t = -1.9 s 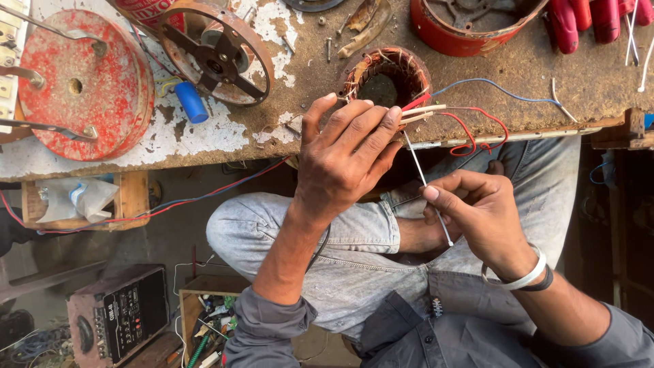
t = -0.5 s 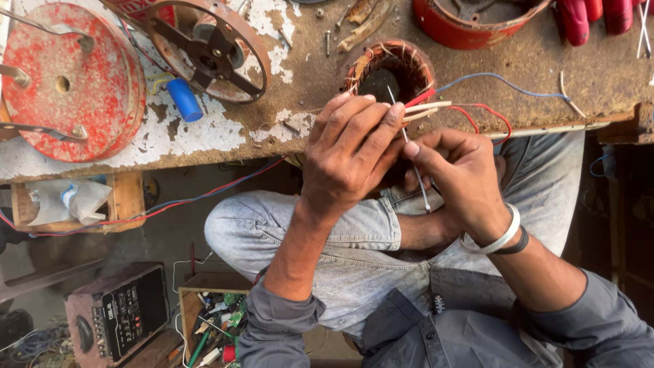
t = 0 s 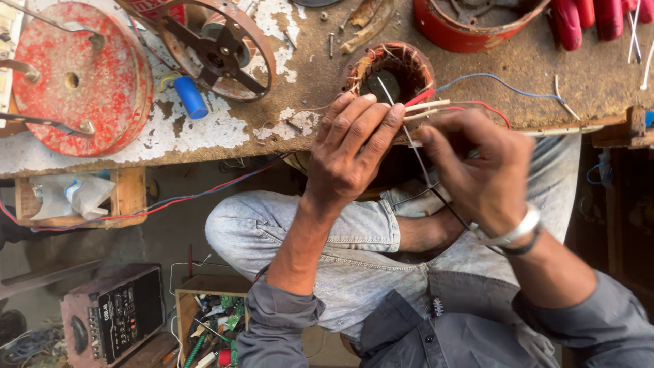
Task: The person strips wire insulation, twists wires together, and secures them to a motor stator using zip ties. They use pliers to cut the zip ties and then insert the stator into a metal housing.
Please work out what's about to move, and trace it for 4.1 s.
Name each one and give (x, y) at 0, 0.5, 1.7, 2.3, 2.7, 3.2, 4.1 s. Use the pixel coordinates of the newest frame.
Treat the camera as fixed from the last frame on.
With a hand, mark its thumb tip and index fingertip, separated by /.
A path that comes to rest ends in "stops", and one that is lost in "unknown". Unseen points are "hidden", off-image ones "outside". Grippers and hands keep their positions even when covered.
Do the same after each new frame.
copper-wound motor stator with lead wires: (389, 80) (373, 74) (390, 79) stops
white zip tie: (407, 133) (418, 143) (409, 122) (397, 100) (411, 143) (425, 178) (404, 125)
left hand: (389, 129)/(400, 106) (395, 129)/(406, 110) (413, 137)/(403, 113) (410, 136)/(404, 112) (416, 136)/(405, 113) (415, 138)/(404, 114) (410, 136)/(405, 113)
right hand: (420, 126)/(429, 125) (392, 97)/(391, 83) (433, 132)/(440, 126) (422, 162)/(405, 149) (422, 191)/(432, 182) (430, 219)/(449, 212) (440, 110)/(448, 90)

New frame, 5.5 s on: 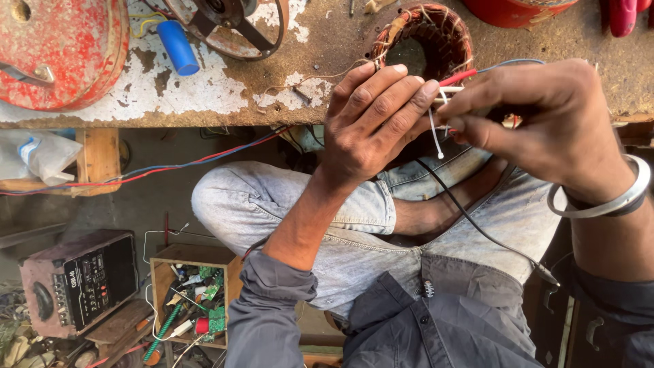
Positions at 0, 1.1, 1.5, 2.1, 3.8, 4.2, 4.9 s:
copper-wound motor stator with lead wires: (422, 49) (423, 47) (424, 47) (424, 48) (389, 50) (425, 52) (425, 43)
white zip tie: (434, 112) (446, 93) (444, 87) (445, 89) (409, 81) (445, 82) (440, 78)
left hand: (436, 116)/(436, 88) (439, 120)/(434, 88) (440, 115)/(437, 87) (440, 118)/(437, 91) (383, 112)/(371, 88) (426, 116)/(415, 88) (417, 110)/(411, 82)
right hand: (457, 125)/(452, 115) (470, 109)/(469, 92) (457, 115)/(458, 102) (453, 123)/(456, 110) (467, 133)/(454, 117) (475, 132)/(470, 109) (491, 113)/(485, 88)

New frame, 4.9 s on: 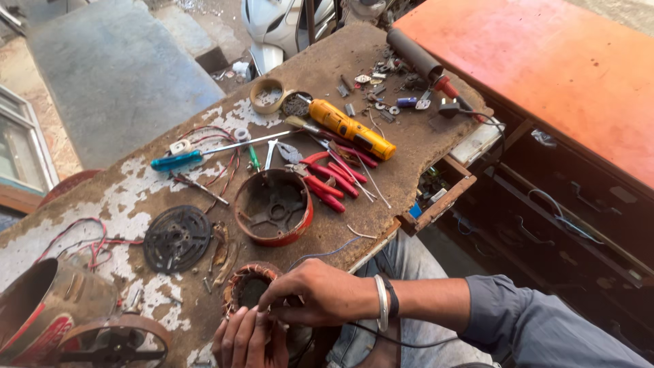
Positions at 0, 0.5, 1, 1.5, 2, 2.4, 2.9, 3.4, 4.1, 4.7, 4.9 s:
copper-wound motor stator with lead wires: (251, 290) (252, 286) (243, 288) (239, 292) (240, 292) (235, 293) (229, 300) stops
white zip tie: (260, 310) (263, 302) (265, 308) (270, 314) (266, 306) (274, 317) (280, 326) (275, 324) (273, 335) (269, 318) (266, 322)
left hand: (277, 323)/(260, 313) (278, 318)/(259, 305) (269, 312)/(254, 304) (266, 315)/(252, 306) (267, 317)/(252, 306) (263, 318)/(250, 310) (258, 319)/(244, 311) stops
right hand: (277, 320)/(265, 311) (285, 328)/(264, 314) (278, 335)/(281, 319) (284, 332)/(297, 334) (277, 317)/(293, 320) (293, 328)/(309, 329) (301, 332)/(316, 334) (298, 328)/(309, 329) (275, 322)/(285, 320) (286, 321)/(288, 321) (278, 323)/(282, 327)

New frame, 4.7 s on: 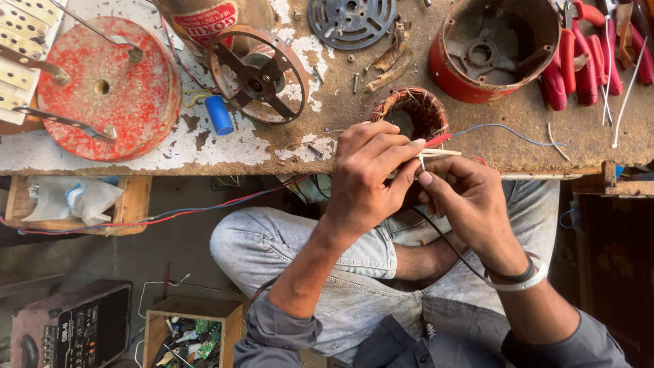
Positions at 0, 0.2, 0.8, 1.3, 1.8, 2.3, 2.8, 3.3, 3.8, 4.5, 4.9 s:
copper-wound motor stator with lead wires: (410, 119) (410, 120) (406, 116) (409, 119) (408, 117) (406, 121) (403, 123) (398, 127) (399, 124) stops
white zip tie: (422, 164) (421, 165) (422, 164) (446, 180) (433, 184) (423, 180) (407, 193) (405, 202) (405, 201) (407, 199) (409, 197)
left hand: (419, 162)/(420, 143) (419, 160)/(419, 142) (417, 158)/(417, 143) (416, 161)/(421, 146) (418, 159)/(416, 144) (421, 162)/(417, 149) (408, 168)/(403, 160) stops
right hand: (425, 178)/(423, 179) (425, 175)/(422, 180) (429, 174)/(428, 181) (435, 149)/(430, 157) (434, 162)/(432, 135) (448, 169)/(433, 146) (453, 175)/(442, 145) (453, 175)/(440, 148) (441, 174)/(431, 150) (435, 159)/(423, 143) (422, 189)/(408, 161)

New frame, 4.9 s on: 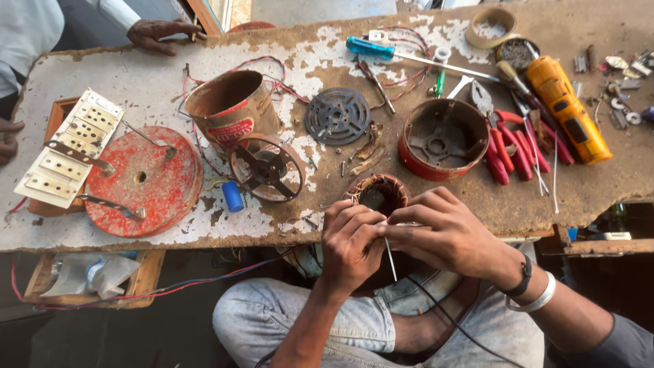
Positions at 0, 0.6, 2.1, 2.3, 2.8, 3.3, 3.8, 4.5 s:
copper-wound motor stator with lead wires: (376, 197) (381, 198) (387, 199) (379, 190) (383, 187) (382, 188) (391, 186) (391, 186)
white zip tie: (390, 258) (401, 244) (376, 225) (370, 220) (374, 219) (372, 221) (393, 212) (393, 212)
white zip tie: (535, 158) (535, 158) hidden (512, 222) (476, 267) (449, 250) (468, 255) (468, 255)
small red-handled cutting pliers: (500, 130) (500, 130) (534, 118) (493, 159) (391, 263) (392, 261) (401, 275) (537, 140)
left hand: (386, 228)/(383, 225) (389, 230)/(383, 223) (382, 225)/(376, 222) (381, 224)/(375, 221) (381, 228)/(377, 224) (381, 229)/(377, 226) (373, 220)/(371, 219) (339, 219)/(339, 207)
right hand: (401, 251)/(385, 227) (399, 240)/(389, 221) (527, 137)/(548, 99) (548, 226)/(526, 197) (404, 280)/(377, 278) (405, 276)/(378, 276) (413, 287)/(393, 292) (550, 251)/(547, 247)

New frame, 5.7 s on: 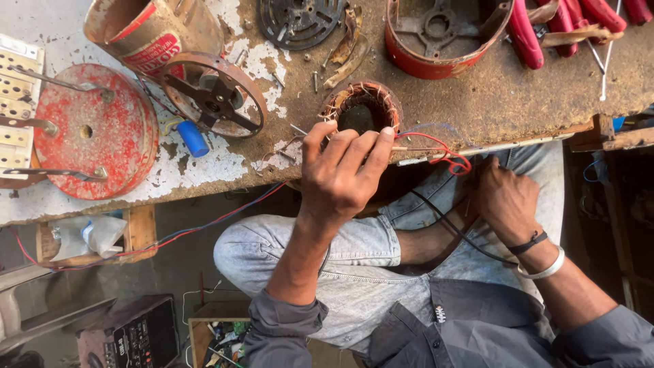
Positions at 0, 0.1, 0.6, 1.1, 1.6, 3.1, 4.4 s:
copper-wound motor stator with lead wires: (361, 114) (359, 114) (356, 118) (372, 120) (367, 127) (353, 131) (355, 130)
white zip tie: hidden hidden hidden hidden hidden (426, 210) (422, 150)
left hand: (387, 144)/(387, 130) (394, 141)/(386, 129) (396, 141)/(380, 131) (400, 138)/(395, 135) (401, 134)/(395, 131) (392, 152)/(390, 142) (391, 149)/(388, 138)
right hand: (474, 177)/(495, 174) (472, 179)/(492, 177) (480, 174)/(488, 171) (484, 178)/(485, 172) (481, 174)/(486, 167) (424, 198)/(422, 191) (425, 141)/(435, 143)

